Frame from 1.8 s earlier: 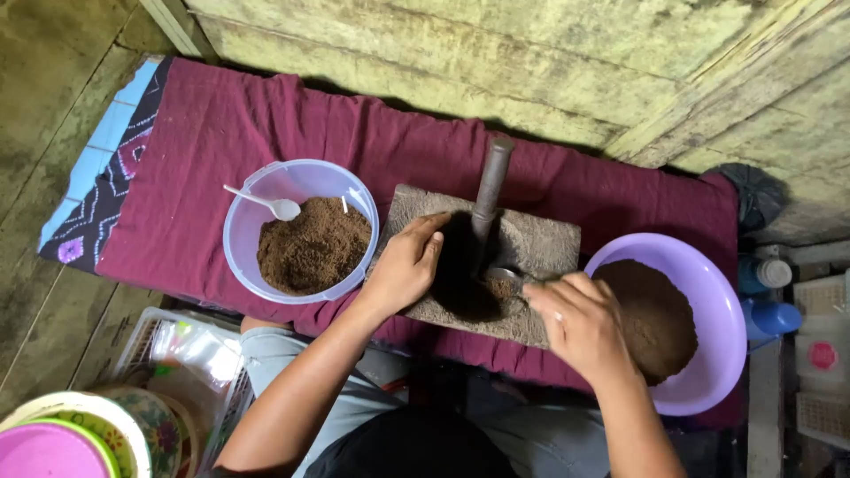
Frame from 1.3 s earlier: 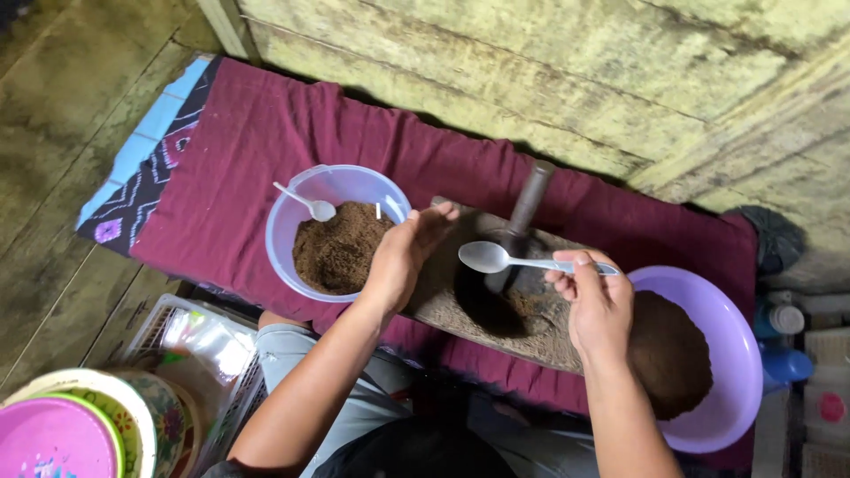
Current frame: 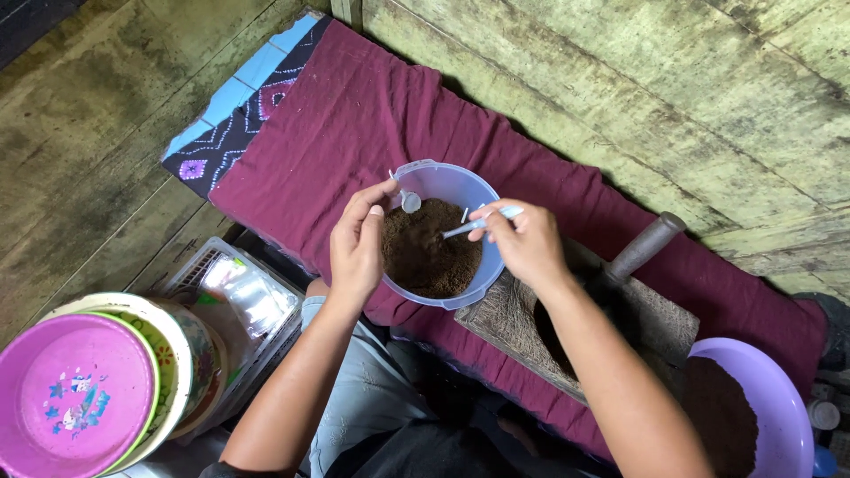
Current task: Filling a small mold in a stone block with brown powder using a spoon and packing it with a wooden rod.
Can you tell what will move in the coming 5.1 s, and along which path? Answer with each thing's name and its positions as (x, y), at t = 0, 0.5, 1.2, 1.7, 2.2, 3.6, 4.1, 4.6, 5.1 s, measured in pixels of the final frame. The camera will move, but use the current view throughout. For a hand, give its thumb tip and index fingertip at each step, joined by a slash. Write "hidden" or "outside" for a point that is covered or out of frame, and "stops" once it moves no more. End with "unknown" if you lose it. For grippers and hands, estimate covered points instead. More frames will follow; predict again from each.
large metal spoon: (465, 228) (476, 216) (660, 305) (629, 373) (632, 357) (457, 259) (493, 215) (514, 214) (663, 336)
left hand: (375, 209)/(395, 184) (376, 207)/(412, 186) (550, 234)/(586, 235) (572, 264)/(585, 247) (568, 262)/(580, 251) (386, 196)/(409, 176) (390, 200)/(406, 167) (406, 207)/(455, 188) (578, 284)/(584, 255)
right hand: (486, 216)/(470, 219) (505, 197)/(486, 201) (706, 308)/(678, 300) (647, 381)/(631, 365) (666, 370)/(646, 359) (468, 240)/(460, 255) (520, 194)/(503, 204) (550, 190)/(525, 197) (698, 355)/(679, 350)

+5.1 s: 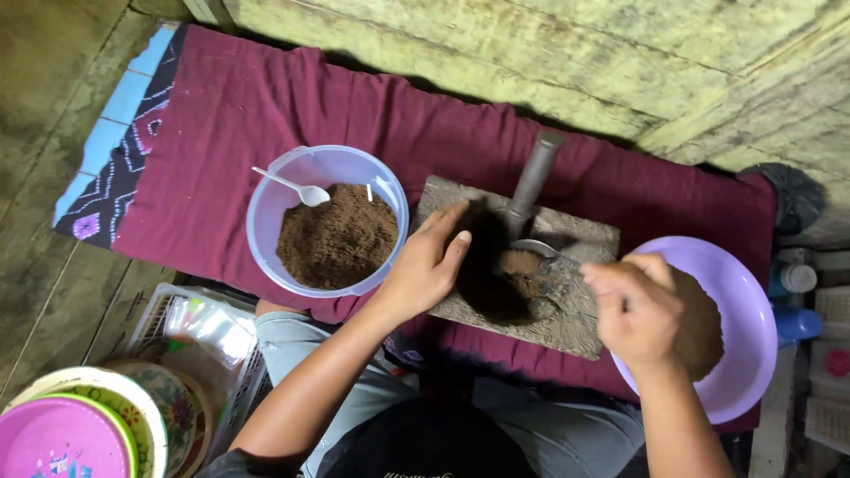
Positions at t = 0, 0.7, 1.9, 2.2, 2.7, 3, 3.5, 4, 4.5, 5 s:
large metal spoon: (564, 262) (576, 267) (342, 237) (354, 221) (335, 189) (361, 189) (538, 241) (579, 293) (583, 272) (426, 219)
left hand: (466, 234)/(473, 202) (458, 228)/(471, 205) (223, 192)/(231, 157) (214, 216)/(213, 176) (251, 219)/(286, 180) (278, 212)/(328, 177) (419, 211)/(442, 187) (469, 231)/(487, 206) (451, 223)/(475, 205) (252, 193)/(305, 161)
right hand: (599, 270)/(582, 270) (617, 272)/(599, 265) (351, 224)/(342, 235) (367, 209)/(358, 213) (360, 168)/(346, 171) (387, 166)/(371, 172) (566, 247)/(551, 237) (590, 320)/(577, 310) (619, 287)/(603, 275) (457, 211)/(441, 204)

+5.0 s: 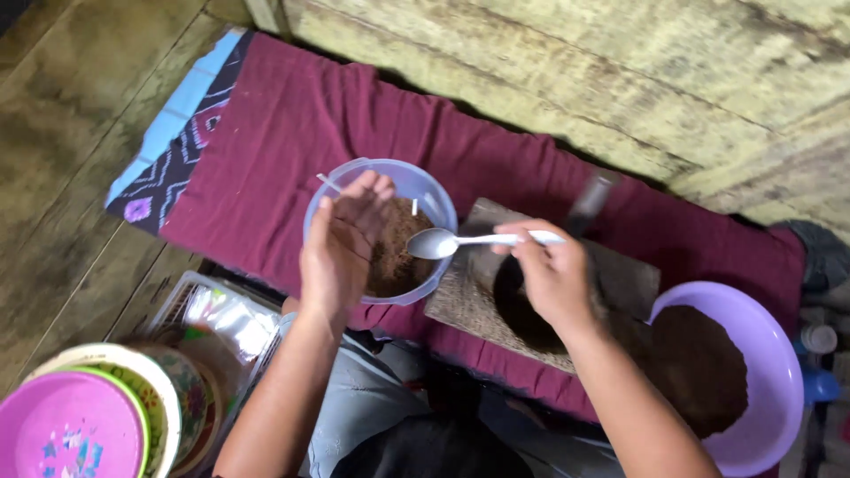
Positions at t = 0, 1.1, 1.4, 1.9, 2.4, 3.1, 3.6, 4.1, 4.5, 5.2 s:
large metal spoon: (481, 240) (407, 262) (410, 248) (410, 203) (514, 224) (614, 319) (629, 303) (583, 265) (616, 299) (619, 304)
dark wooden rod: (575, 228) (575, 228) (575, 228) (575, 228) (575, 228) (575, 228) (575, 228) (575, 228) (575, 228) (548, 201)
left hand: (326, 199)/(374, 173) (277, 211)/(308, 175) (281, 207)/(307, 174) (307, 214)/(345, 184) (378, 215)/(423, 191) (530, 252)/(543, 236) (516, 245)/(541, 238) (427, 219)/(445, 194) (544, 221)/(544, 191) (567, 166)/(566, 168)
right hand: (512, 236)/(497, 227) (424, 251)/(415, 257) (429, 229)/(415, 237) (438, 179)/(419, 185) (547, 205)/(527, 204) (623, 332)/(610, 320) (672, 310)/(652, 302) (632, 262)/(612, 253) (652, 307)/(634, 299) (625, 312)/(609, 301)

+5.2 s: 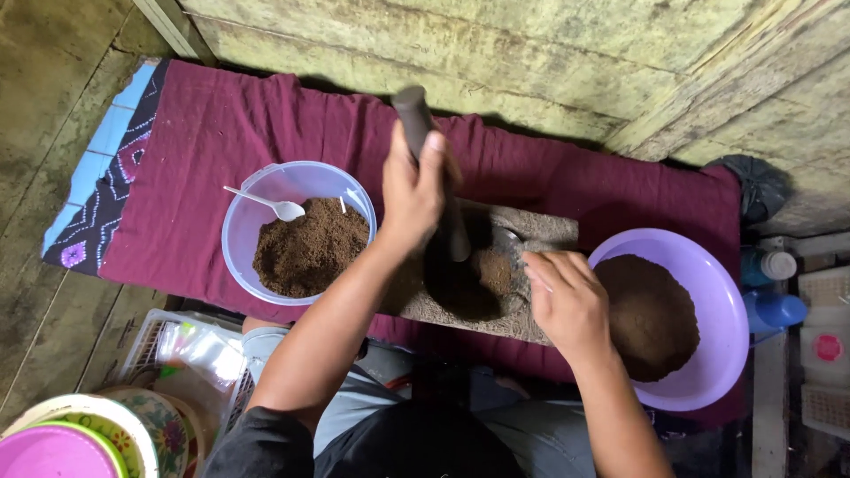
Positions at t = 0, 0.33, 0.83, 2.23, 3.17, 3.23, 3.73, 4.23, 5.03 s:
large metal spoon: (526, 263) (501, 275) (508, 297) (512, 279) (511, 262) (508, 250) (488, 264) (494, 260) (502, 270)
dark wooden rod: (433, 175) (419, 183) (429, 196) stops
left hand: (435, 138)/(439, 140) (410, 128)/(420, 141) (423, 130)/(431, 149) stops
right hand: (532, 269)/(518, 262) (511, 280)/(496, 272) (522, 305)/(506, 300) (515, 289)/(500, 285) (515, 274)/(508, 281) (513, 257)/(503, 258) (492, 256)/(485, 267) (501, 262)/(486, 265) (511, 270)/(500, 276)

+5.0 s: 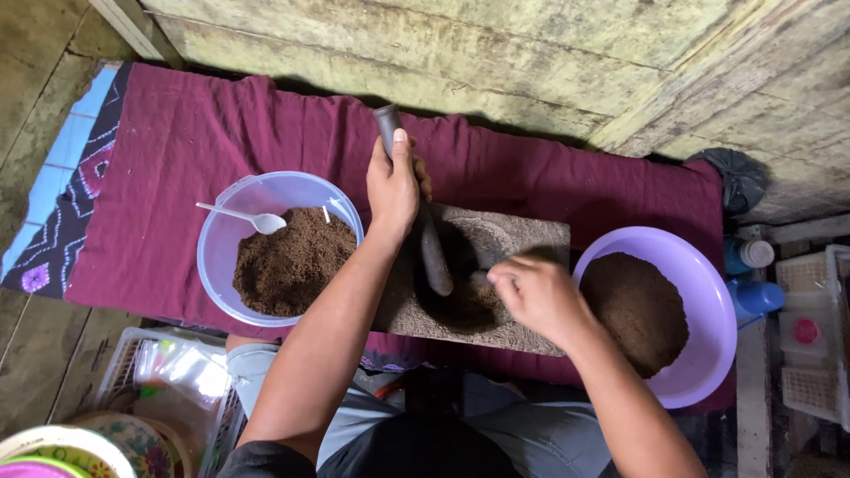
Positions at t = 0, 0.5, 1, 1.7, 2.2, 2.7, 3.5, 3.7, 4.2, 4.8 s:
large metal spoon: (491, 276) (481, 278) (489, 289) (501, 257) (489, 253) (480, 248) (478, 268) (485, 271) (513, 280) (509, 284)
dark wooden rod: (414, 202) (381, 173) (355, 171) (362, 187) (366, 186) (364, 186) (365, 189) (363, 189) (444, 191) (463, 204)
left hand: (399, 132)/(415, 147) (346, 99)/(371, 107) (312, 104)/(345, 109) (328, 127)/(355, 126) (333, 129)/(361, 128) (329, 132)/(357, 129) (326, 143)/(356, 134) (327, 142)/(354, 134) (454, 146)/(454, 147) (454, 198)/(443, 167)
right hand: (501, 276)/(490, 282) (493, 277)/(481, 283) (500, 288)/(489, 296) (509, 261)/(496, 257) (495, 260)/(483, 258) (505, 250)/(473, 257) (482, 270)/(469, 275) (487, 272)/(475, 271) (518, 282)/(513, 279) (522, 285)/(512, 282)

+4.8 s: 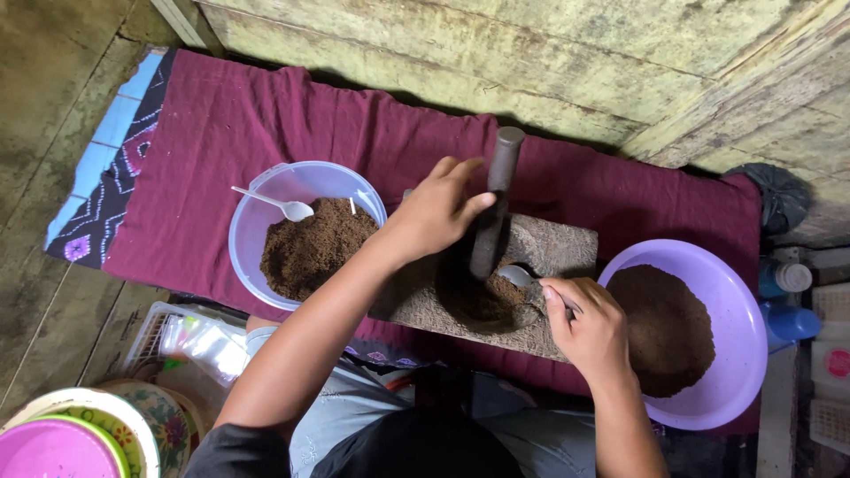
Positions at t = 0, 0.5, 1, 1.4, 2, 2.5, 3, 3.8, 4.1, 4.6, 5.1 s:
large metal spoon: (537, 287) (557, 274) (310, 203) (313, 239) (332, 221) (322, 243) (322, 243) (326, 206) (461, 223) (502, 295) (531, 280)
small white plastic spoon: (274, 203) (274, 203) (269, 205) (262, 232) (253, 249) (252, 229) (258, 223) stops
left hand: (489, 196)/(479, 164) (200, 226)/(245, 209) (259, 207)/(244, 189) (260, 213)/(260, 223) (237, 241)/(243, 255) (238, 224)/(231, 220) (185, 235)/(181, 205) (244, 228)/(295, 186) (330, 211)/(386, 182) (431, 229)/(459, 222) (396, 221)/(431, 207)
right hand: (550, 288)/(540, 285) (593, 280)/(575, 272) (321, 214)/(309, 213) (317, 236)/(324, 246) (337, 223)/(349, 228) (331, 233)/(327, 245) (331, 228)/(327, 237) (344, 187)/(330, 196) (487, 206)/(465, 210) (515, 311)/(497, 303) (563, 282)/(545, 277)

